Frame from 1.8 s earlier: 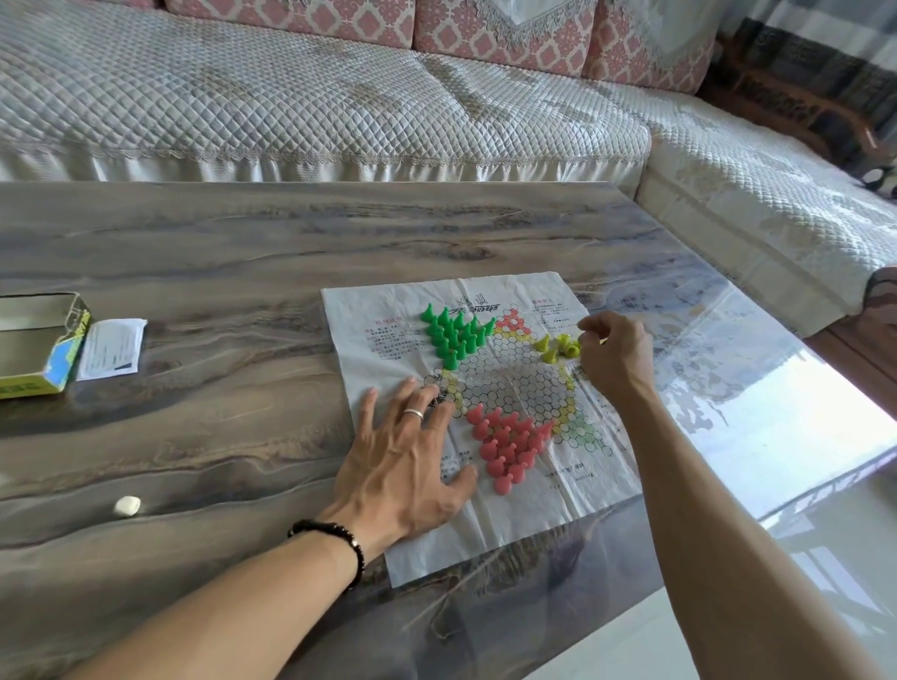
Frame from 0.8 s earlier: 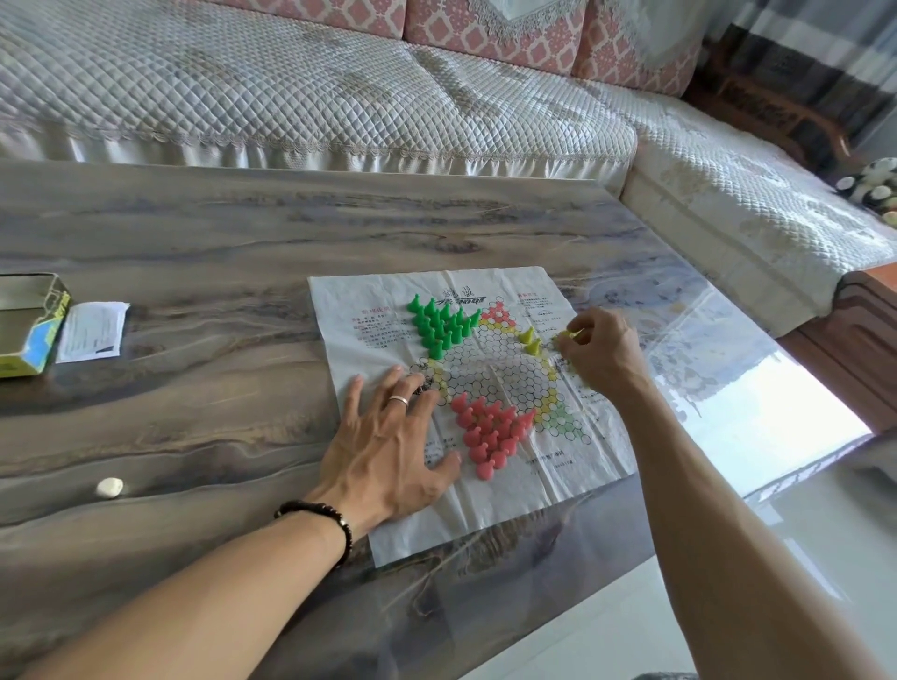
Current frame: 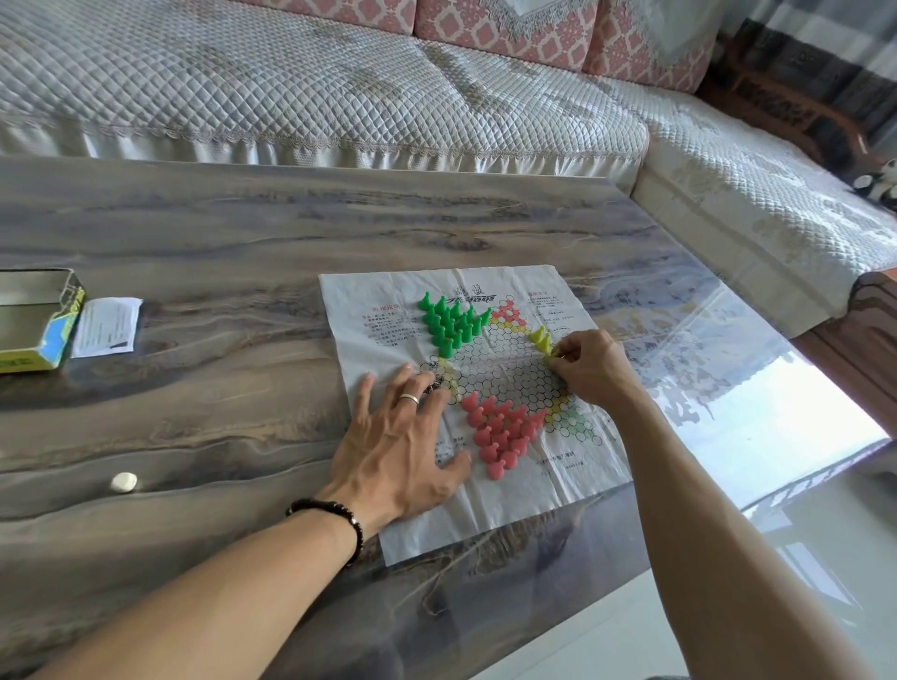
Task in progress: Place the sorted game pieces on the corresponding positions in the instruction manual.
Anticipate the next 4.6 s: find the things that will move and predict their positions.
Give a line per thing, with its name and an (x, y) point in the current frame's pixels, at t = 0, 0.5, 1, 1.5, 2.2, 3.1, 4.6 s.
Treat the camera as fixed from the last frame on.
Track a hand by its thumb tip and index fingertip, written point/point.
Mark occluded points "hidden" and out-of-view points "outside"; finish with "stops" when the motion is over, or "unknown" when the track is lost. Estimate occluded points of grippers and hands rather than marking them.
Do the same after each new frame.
right hand: (550, 357)/(553, 360) (607, 358)/(593, 363) (582, 358)/(590, 363) (594, 355)/(590, 357) (558, 366)/(558, 366) (626, 368)/(619, 375) (565, 383)/(565, 380)

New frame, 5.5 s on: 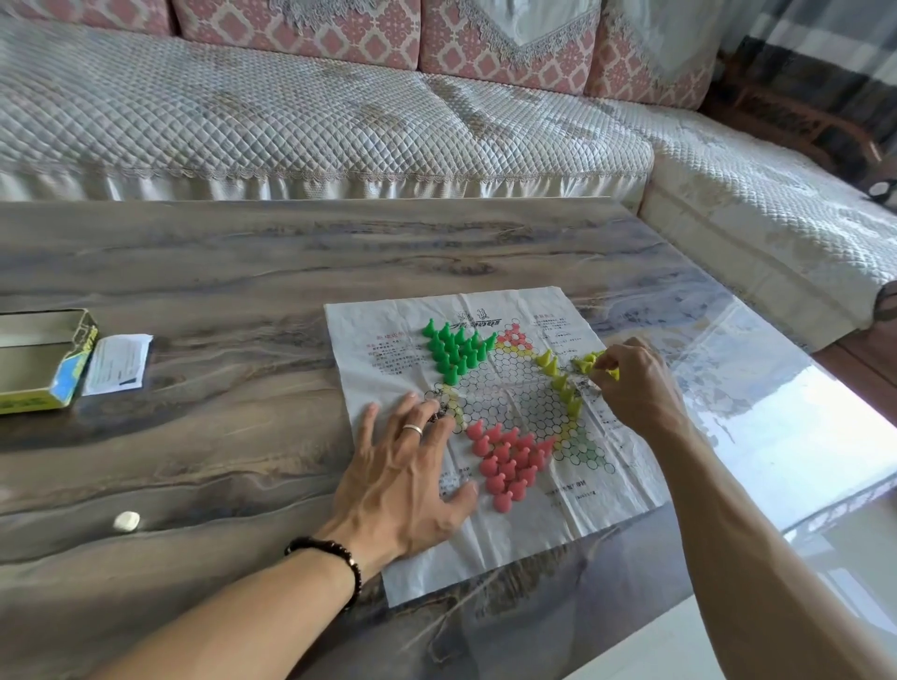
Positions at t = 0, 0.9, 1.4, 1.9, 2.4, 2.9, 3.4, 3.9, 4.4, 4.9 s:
yellow cone game piece: hidden (594, 364) (562, 364) stops
yellow cone game piece: hidden hidden hidden hidden hidden (590, 358) (569, 376) stops
right hand: (595, 372)/(599, 373) (597, 362)/(589, 360) (576, 356)/(566, 354) (594, 344)/(583, 334) (592, 369)/(586, 375) (588, 365)/(588, 368) (571, 376)/(574, 370) (581, 373)/(575, 365) (609, 376)/(597, 371) (601, 398)/(596, 383)

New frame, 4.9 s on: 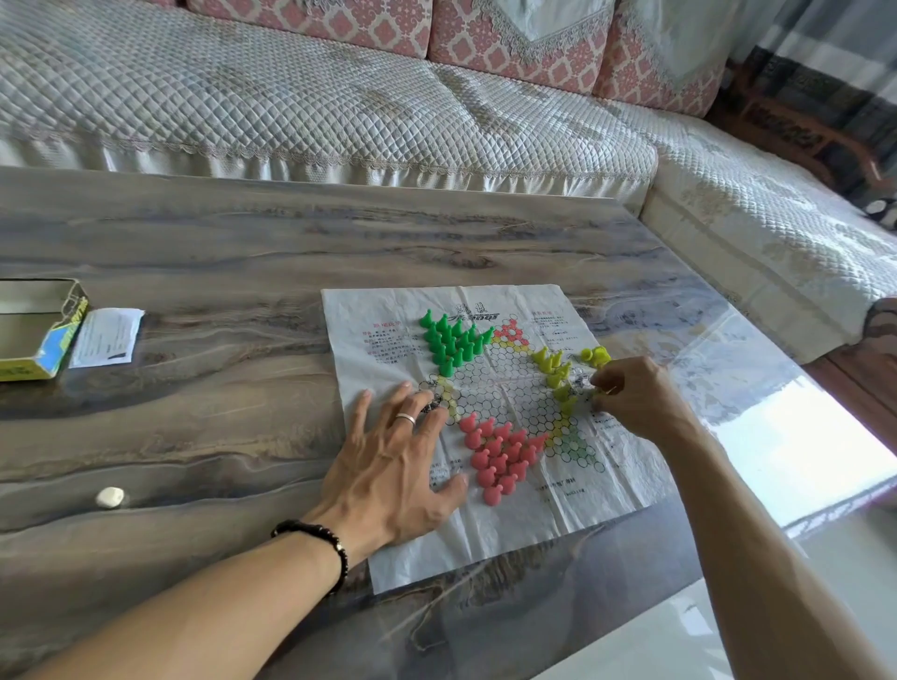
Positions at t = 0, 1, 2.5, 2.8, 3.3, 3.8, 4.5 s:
yellow cone game piece: hidden hidden (621, 395) (621, 395) (626, 394) (580, 397) (576, 397)
right hand: (594, 398)/(590, 383) (616, 401)/(597, 394) (619, 371)/(611, 377) (650, 386)/(635, 384) (624, 389)/(633, 390) (583, 399)/(582, 399) (579, 399)/(581, 396)

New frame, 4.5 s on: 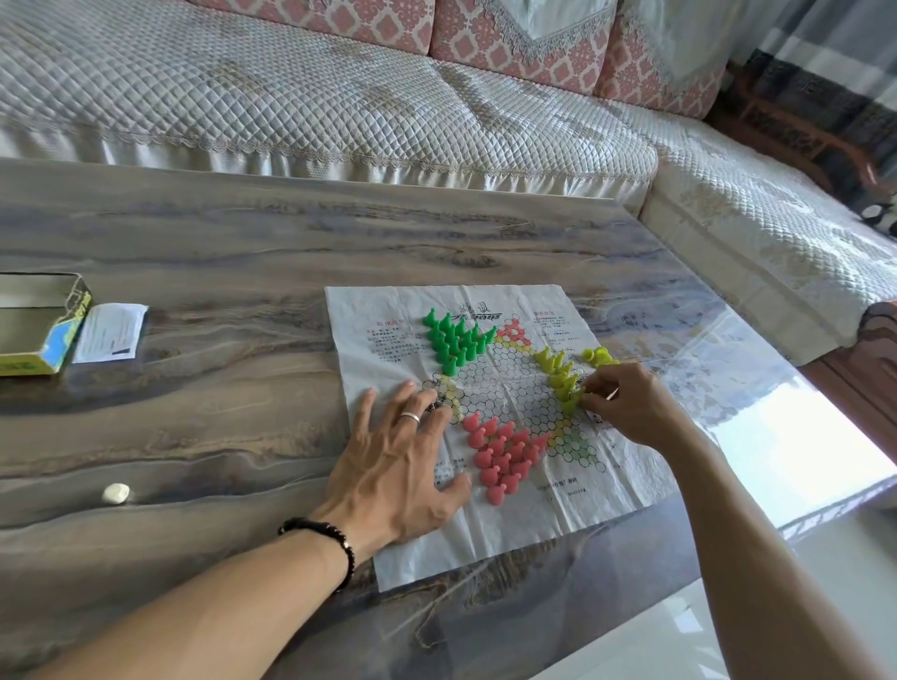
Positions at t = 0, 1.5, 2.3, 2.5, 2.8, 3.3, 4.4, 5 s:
right hand: (581, 400)/(582, 397) (603, 396)/(597, 391) (584, 355)/(576, 353) (583, 356)/(574, 352) (611, 342)/(596, 331) (593, 360)/(592, 340) (583, 374)/(580, 372) (621, 364)/(605, 356)

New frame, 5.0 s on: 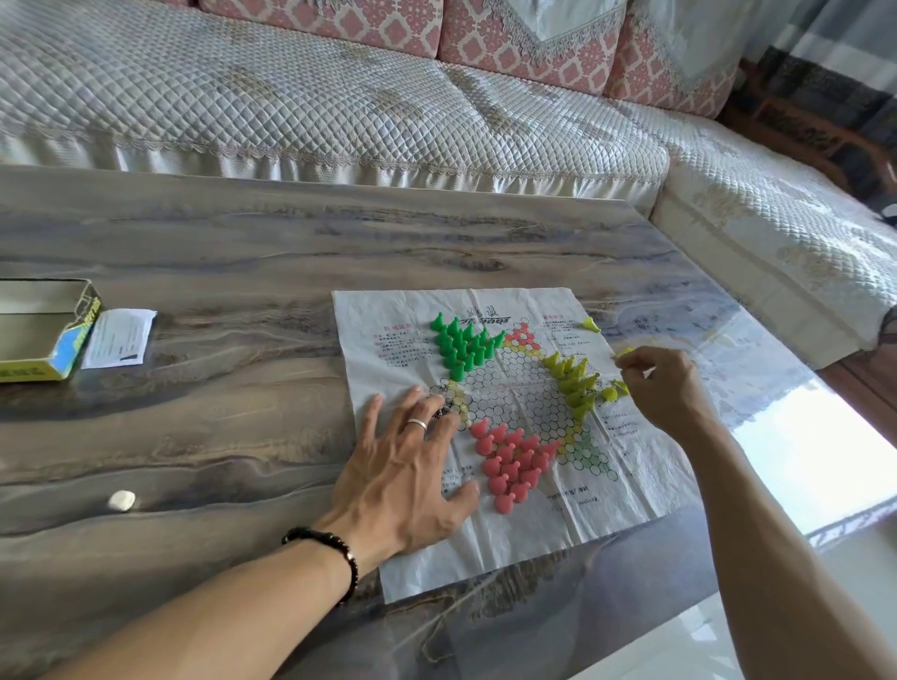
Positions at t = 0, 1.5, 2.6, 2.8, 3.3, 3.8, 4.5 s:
yellow cone game piece: (590, 324) (590, 324) (590, 324) (592, 325) (596, 348) (601, 373) (594, 373)
right hand: (633, 369)/(616, 361) (606, 392)/(603, 392) (609, 338)/(604, 331) (589, 333)/(583, 317) (616, 333)/(599, 344) (612, 365)/(601, 368) (626, 357)/(616, 347)

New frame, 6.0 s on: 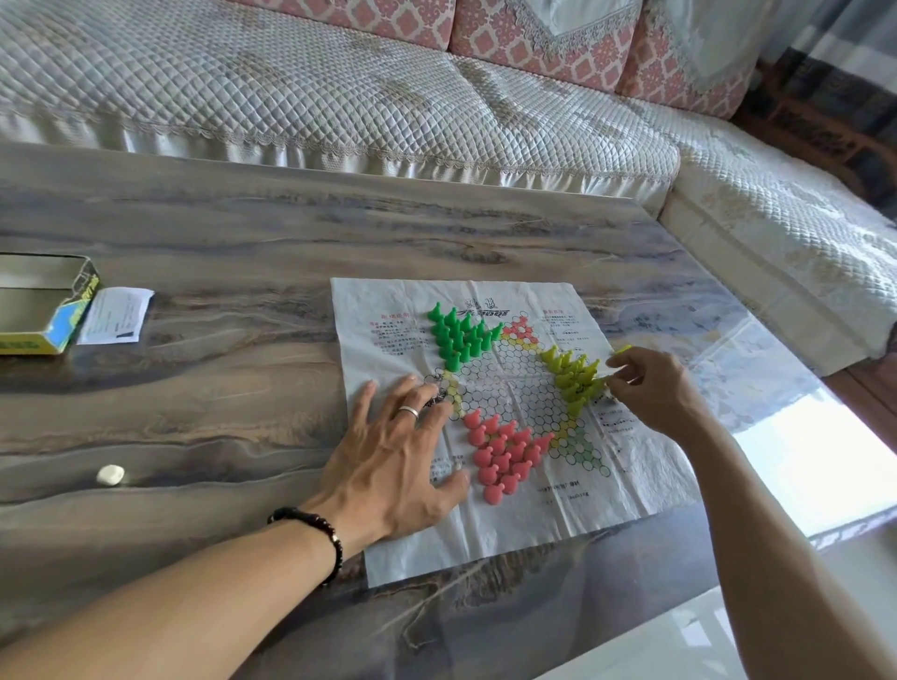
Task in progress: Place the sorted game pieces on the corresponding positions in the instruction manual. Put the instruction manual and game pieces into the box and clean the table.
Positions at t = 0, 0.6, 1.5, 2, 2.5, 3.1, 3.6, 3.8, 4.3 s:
yellow cone game piece: (622, 351) (616, 361) (605, 379) stops
left hand: (469, 464)/(450, 389) (467, 465)/(450, 387) (470, 463)/(450, 387) (468, 465)/(447, 389) (467, 460)/(451, 377) (453, 436)/(446, 377) (245, 491)/(257, 406) (138, 512)/(148, 429) (2, 437)/(0, 432)
right hand: (612, 382)/(604, 369) (626, 359)/(619, 372) (611, 376)/(608, 368) (628, 378)/(623, 359) (577, 408)/(592, 366) (482, 449)/(508, 401) (324, 468)/(350, 411) (238, 487)/(262, 425) (130, 422)/(160, 378)

